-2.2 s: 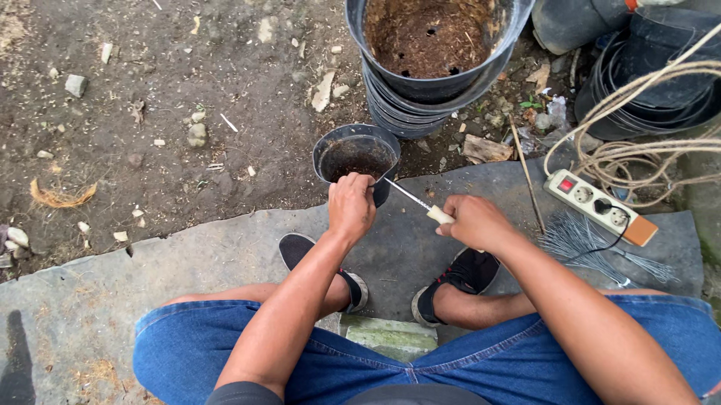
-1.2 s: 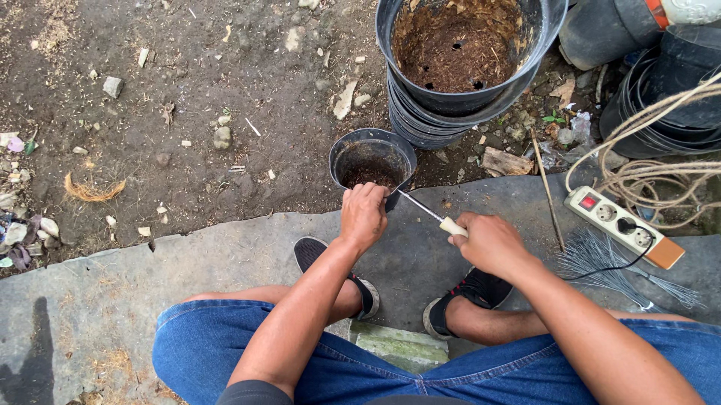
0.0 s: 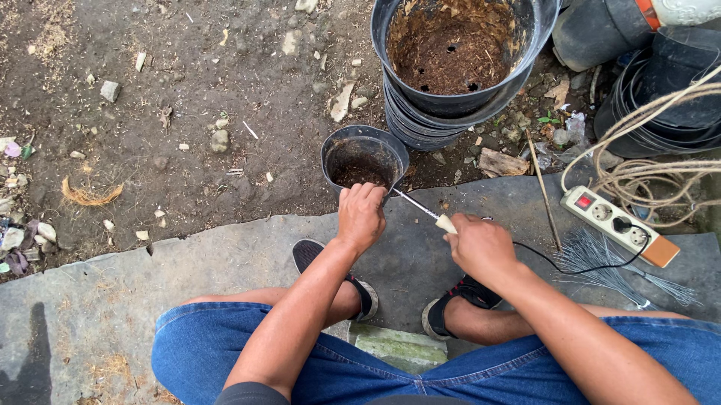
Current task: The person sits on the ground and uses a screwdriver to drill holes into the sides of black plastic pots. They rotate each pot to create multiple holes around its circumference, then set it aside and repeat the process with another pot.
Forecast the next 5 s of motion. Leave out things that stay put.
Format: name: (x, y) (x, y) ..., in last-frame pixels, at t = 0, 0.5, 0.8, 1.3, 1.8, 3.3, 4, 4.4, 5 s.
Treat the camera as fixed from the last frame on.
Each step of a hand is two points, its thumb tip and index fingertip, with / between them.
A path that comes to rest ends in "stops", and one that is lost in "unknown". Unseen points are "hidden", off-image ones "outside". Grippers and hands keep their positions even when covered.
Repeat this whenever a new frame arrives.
small black plastic pot: (364, 162) (366, 160) (366, 159) (365, 156) (365, 157) (368, 164) (370, 181) (378, 201) (380, 203)
left hand: (378, 200)/(387, 191) (378, 200)/(387, 190) (378, 201)/(388, 191) (378, 200)/(387, 191) (377, 201)/(386, 191) (373, 196)/(379, 189) (368, 191)/(368, 185) (379, 200)/(375, 195) (382, 203)/(380, 198)
right hand: (442, 232)/(453, 225) (439, 237)/(445, 230) (447, 228)/(457, 220) (433, 236)/(439, 231) (438, 234)/(444, 227) (431, 234)/(426, 240) (439, 238)/(445, 231) (442, 239)/(451, 233) (442, 241)/(452, 235)

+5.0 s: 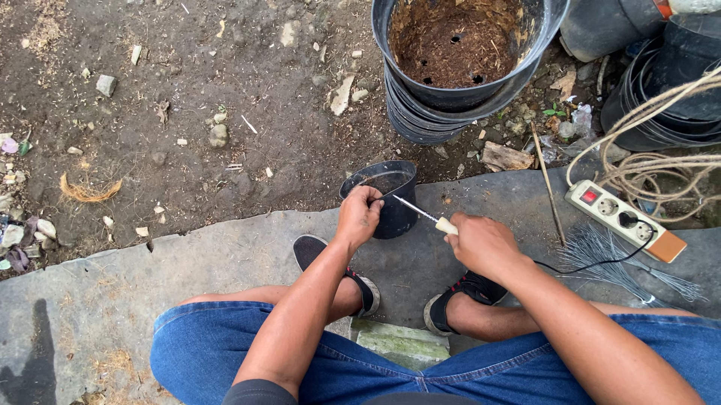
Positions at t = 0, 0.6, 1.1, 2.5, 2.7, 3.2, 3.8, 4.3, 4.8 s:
small black plastic pot: (382, 198) (373, 181) (372, 176) (360, 186) (341, 178) (362, 173) (374, 191) stops
cream-handled screwdriver-like soldering iron: (442, 224) (442, 224) (442, 222) (460, 212) (463, 214) (460, 206) (446, 223) stops
left hand: (383, 198)/(381, 193) (384, 199)/(388, 196) (381, 197)/(387, 192) (336, 209)/(347, 198) (379, 219)/(364, 201) (344, 171)/(347, 163) (373, 198)/(380, 188) (392, 195)/(394, 188) (391, 198)/(391, 190)
right hand: (445, 237)/(454, 230) (441, 232)/(446, 228) (443, 229)/(452, 225) (462, 223)/(467, 214) (463, 225)/(470, 217) (464, 220)/(469, 211) (448, 233)/(457, 226) stops

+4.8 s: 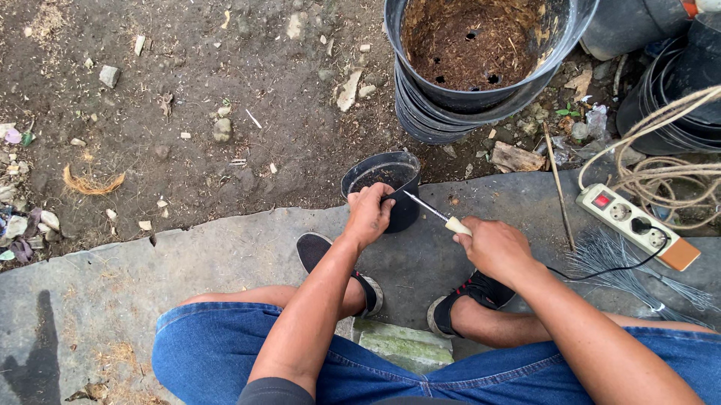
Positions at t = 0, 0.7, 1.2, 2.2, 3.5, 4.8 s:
small black plastic pot: (383, 190) (383, 189) (383, 190) (378, 183) (371, 172) (317, 99)
cream-handled screwdriver-like soldering iron: (452, 223) (453, 222) (452, 224) (454, 225) (455, 216) (438, 207)
left hand: (397, 198)/(397, 190) (397, 198)/(398, 190) (397, 199)/(398, 191) (397, 200)/(401, 190) (397, 189)/(401, 184) (344, 170)/(350, 166)
right hand: (452, 234)/(460, 229) (454, 233)/(460, 229) (453, 235)/(460, 231) (456, 232)/(465, 228) (464, 231)/(473, 226) (445, 228)/(451, 218)

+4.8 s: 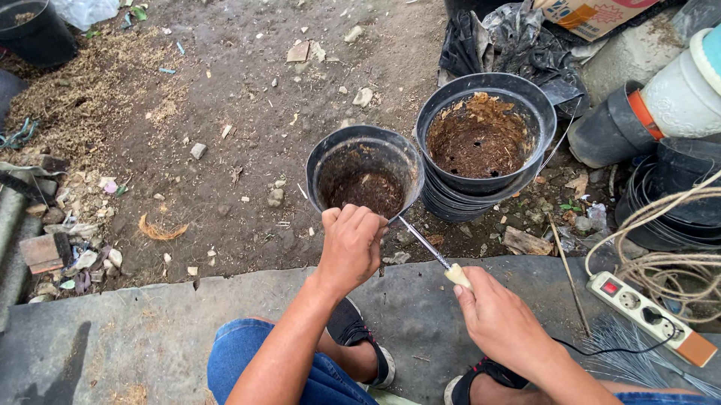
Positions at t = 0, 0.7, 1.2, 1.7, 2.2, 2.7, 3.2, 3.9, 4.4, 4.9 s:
right hand: (459, 289)/(465, 282) (459, 282)/(470, 272) (457, 281)/(462, 276) (461, 278)/(468, 269) (459, 283)/(462, 277) (459, 282)/(465, 278) (462, 281)/(469, 273) (463, 281)/(469, 274) (459, 282)/(466, 277) (459, 284)/(453, 295)

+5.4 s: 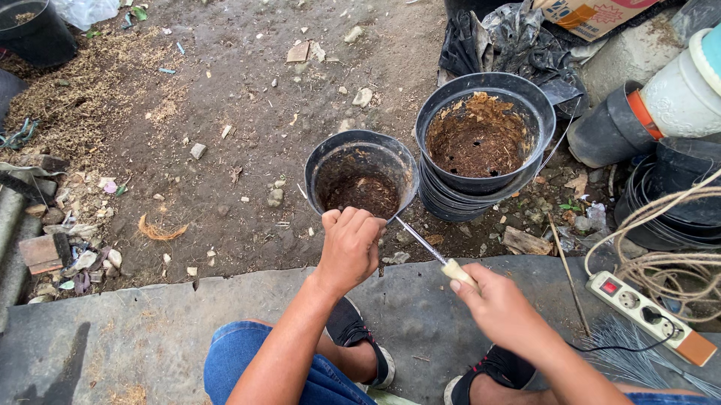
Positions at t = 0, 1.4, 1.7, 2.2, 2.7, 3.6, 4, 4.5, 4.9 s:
small black plastic pot: (362, 180) (365, 184) (367, 187) (354, 187) (379, 214) (365, 191) (365, 187) (365, 188) (346, 196)
cream-handled screwdriver-like soldering iron: (449, 268) (456, 267) (457, 263) (458, 264) (455, 263) (459, 263) (454, 268) (453, 265) (475, 258)
left hand: (373, 236)/(382, 227) (375, 242)/(388, 230) (372, 238)/(385, 227) (371, 224)/(375, 221) (376, 225)/(374, 220) (375, 240)/(386, 232) (373, 240)/(386, 231) (371, 243)/(385, 231) (352, 221)/(351, 215)
right hand: (456, 283)/(458, 282) (460, 280)/(461, 285) (463, 277)/(463, 280) (462, 277)/(462, 285) (459, 278)/(464, 277) (463, 278)/(471, 270) (457, 279)/(456, 289) (459, 277)/(465, 273) (478, 274)/(477, 278)

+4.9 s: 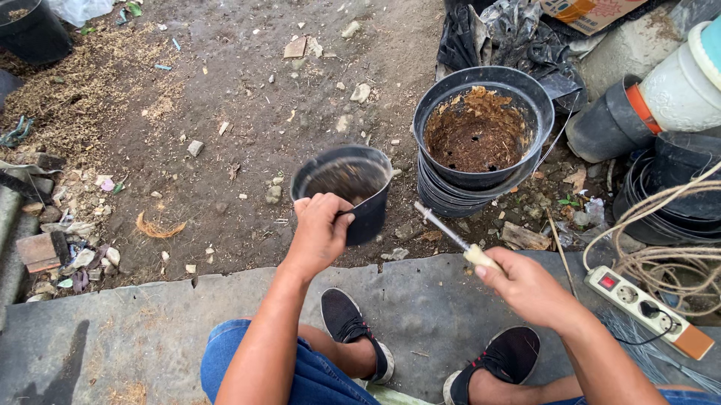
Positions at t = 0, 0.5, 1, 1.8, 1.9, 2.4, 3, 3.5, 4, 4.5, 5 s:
small black plastic pot: (344, 192) (407, 269) (413, 287) (422, 270) (421, 268) (383, 230) (355, 198) (359, 199) (359, 199) (357, 196) (354, 190)
cream-handled screwdriver-like soldering iron: (473, 253) (481, 237) (483, 240) (476, 240) (477, 237) (467, 240) (453, 255) stops
left hand: (350, 218)/(349, 211) (357, 255)/(357, 250) (359, 255)/(374, 237) (413, 280)/(408, 271) (415, 279)/(410, 271) (387, 243)/(377, 234) (373, 223)/(368, 219) (376, 226)/(369, 222) (375, 226)/(370, 222) (376, 228)/(376, 223) (375, 230)/(380, 224)
right hand: (476, 269)/(475, 273) (467, 261)/(465, 229) (461, 269)/(464, 260) (456, 267)/(462, 255) (456, 262)/(461, 249) (468, 262)/(469, 244) (462, 271)/(464, 257) (461, 274)/(463, 258) (460, 271)/(462, 259) (460, 273)/(464, 268) (462, 274)/(466, 265)

